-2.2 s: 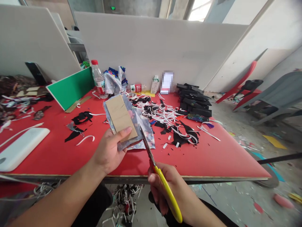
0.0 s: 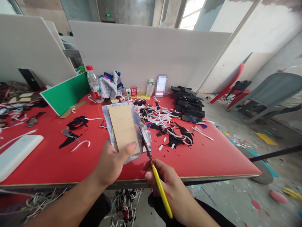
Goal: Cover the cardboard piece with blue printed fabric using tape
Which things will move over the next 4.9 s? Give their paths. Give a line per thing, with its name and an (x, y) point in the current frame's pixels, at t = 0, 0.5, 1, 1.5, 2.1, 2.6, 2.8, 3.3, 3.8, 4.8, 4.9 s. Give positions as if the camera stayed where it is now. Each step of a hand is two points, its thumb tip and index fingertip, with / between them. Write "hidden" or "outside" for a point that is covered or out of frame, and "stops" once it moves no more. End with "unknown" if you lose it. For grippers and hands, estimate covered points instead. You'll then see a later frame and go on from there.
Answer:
cardboard piece backed with blue printed fabric: (124, 129) (126, 130) (133, 134) (137, 136) (141, 138) (141, 138) (138, 135) (139, 138) (128, 131) (121, 158) (123, 157)
scissors with yellow and red handles: (153, 166) (154, 166) (157, 164) (158, 164) (159, 164) (158, 161) (158, 157) (158, 157) (168, 140) (175, 147) (175, 147)
loose blue printed fabric offcut: (146, 136) (149, 136) (152, 138) (154, 138) (137, 136) (123, 134) (118, 133) (118, 136) (144, 141) (136, 125) (136, 125)
left hand: (137, 141)/(139, 134) (138, 143)/(141, 139) (144, 148)/(146, 148) (145, 150)/(148, 149) (149, 153)/(151, 145) (148, 151)/(150, 145) (145, 147)/(146, 143) (147, 151)/(148, 147) (133, 135)/(134, 132) (118, 156)/(121, 149) (122, 159)/(125, 144)
right hand: (140, 173)/(144, 176) (141, 170)/(146, 178) (147, 165)/(148, 176) (150, 165)/(144, 172) (152, 164)/(151, 178) (152, 161)/(150, 173) (152, 156)/(149, 168) (151, 156)/(150, 168) (168, 148)/(170, 148) (138, 136)/(136, 128) (138, 136)/(135, 128)

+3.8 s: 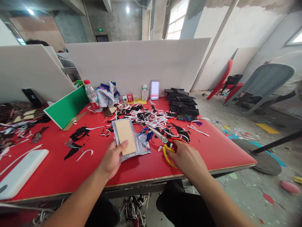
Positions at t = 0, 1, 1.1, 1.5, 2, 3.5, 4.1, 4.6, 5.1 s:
cardboard piece backed with blue printed fabric: (126, 136) (124, 162) (126, 162) (125, 163) (125, 163) (129, 159) stops
scissors with yellow and red handles: (166, 141) (172, 146) stops
loose blue printed fabric offcut: (143, 144) (135, 130) (134, 130) (139, 133) (139, 133) (113, 131) (110, 133) stops
thin roll of white tape: hidden hidden hidden hidden hidden (141, 123) (137, 124) (138, 136) (116, 154)
left hand: (131, 139)/(132, 137) (120, 161)/(122, 154) (124, 164)/(126, 149) (128, 187)/(126, 151) (120, 167)/(126, 160) (102, 128)/(106, 128) (136, 121)/(135, 125) (133, 145)/(132, 130) (119, 162)/(128, 151)
right hand: (167, 148)/(168, 148) (138, 140)/(135, 133) (137, 140)/(134, 133) (120, 198)/(124, 159) (129, 183)/(131, 159) (162, 133)/(160, 132) (147, 136)/(148, 128) (148, 141)/(142, 143) (135, 157)/(133, 156)

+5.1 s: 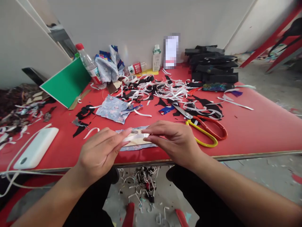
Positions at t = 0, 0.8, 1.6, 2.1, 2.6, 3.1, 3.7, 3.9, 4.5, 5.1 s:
thin roll of white tape: (119, 132) hidden (120, 132) (120, 132) (115, 134) (110, 136) (109, 136) (109, 136) (110, 134) (111, 134)
right hand: (144, 136)/(140, 135) (156, 138)/(149, 126) (156, 139)/(149, 123) (155, 140)/(154, 128) (155, 139)/(153, 132) (139, 141)/(139, 142) (138, 140)/(139, 142) (146, 140)/(144, 139) (151, 144)/(147, 146) (155, 137)/(148, 138)

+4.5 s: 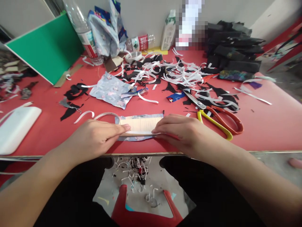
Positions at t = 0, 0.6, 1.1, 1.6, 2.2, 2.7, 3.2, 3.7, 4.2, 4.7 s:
left hand: (119, 131)/(129, 129) (119, 134)/(131, 133) (121, 134)/(132, 132) (119, 134)/(132, 132) (118, 134)/(133, 132) (120, 135)/(134, 132) (121, 135)/(132, 132) stops
right hand: (159, 134)/(152, 136) (162, 127)/(153, 127) (157, 129)/(154, 127) (154, 128)/(154, 128) (154, 128)/(151, 126) (157, 131)/(154, 125) (158, 130)/(155, 122) (160, 135)/(155, 134) (164, 136)/(153, 133) (165, 136)/(153, 133)

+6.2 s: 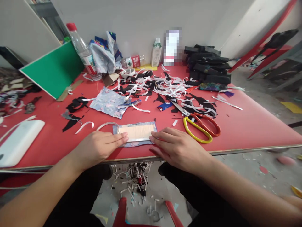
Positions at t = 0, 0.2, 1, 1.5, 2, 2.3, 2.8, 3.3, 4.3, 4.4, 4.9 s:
cardboard piece backed with blue printed fabric: (137, 133) (137, 133) (137, 133) (137, 133) (137, 133) (137, 133) (135, 140) (139, 133) (153, 147) stops
thin roll of white tape: (108, 129) (106, 129) (107, 130) (103, 130) (102, 129) (102, 129) (98, 126) (111, 122) (124, 125) stops
left hand: (117, 142)/(128, 140) (116, 141)/(127, 138) (117, 142)/(128, 140) (112, 142)/(123, 140) (111, 143)/(121, 141) (110, 144)/(121, 141) (113, 140)/(114, 136) (119, 131)/(122, 132) (127, 129)/(132, 128) (127, 130)/(133, 128) (127, 131)/(132, 130)
right hand: (151, 149)/(149, 142) (151, 147)/(149, 143) (148, 145)/(148, 143) (130, 158)/(130, 139) (130, 159)/(128, 141) (128, 158)/(128, 142) (124, 143)/(132, 130) (132, 136)/(138, 132) (137, 133)/(148, 144) (138, 133)/(150, 144) (137, 134)/(152, 142)

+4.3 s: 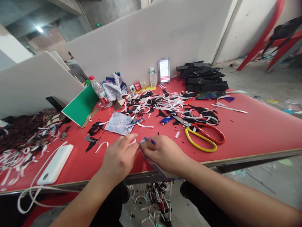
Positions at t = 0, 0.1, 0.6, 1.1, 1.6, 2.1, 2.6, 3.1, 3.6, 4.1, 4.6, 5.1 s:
cardboard piece backed with blue printed fabric: (158, 160) (158, 161) (157, 161) (159, 161) (147, 129) (144, 128) (141, 130) (141, 130) (143, 130) (150, 128) (149, 130) (148, 130)
thin roll of white tape: (132, 143) (132, 143) (132, 144) (118, 141) (137, 150) (147, 153) (147, 157) (149, 157) (151, 156) (146, 145) (136, 149) (125, 153)
left hand: (135, 145)/(138, 144) (135, 146)/(139, 144) (134, 147)/(139, 146) (124, 149)/(130, 143) (140, 143)/(140, 131) (150, 132)/(148, 135) (148, 134)/(147, 137) (149, 132)/(147, 138) (150, 134)/(152, 137) (152, 140)/(152, 134) (151, 143)/(154, 140) (150, 144)/(153, 141)
right hand: (143, 148)/(153, 157) (144, 148)/(155, 157) (143, 149)/(156, 156) (141, 146)/(144, 149) (150, 124)/(148, 124) (150, 136)/(145, 133) (146, 136)/(138, 132) (147, 136)/(137, 133) (149, 132)/(145, 142) (157, 121)/(158, 133) (159, 120)/(156, 129) (157, 122)/(155, 130)

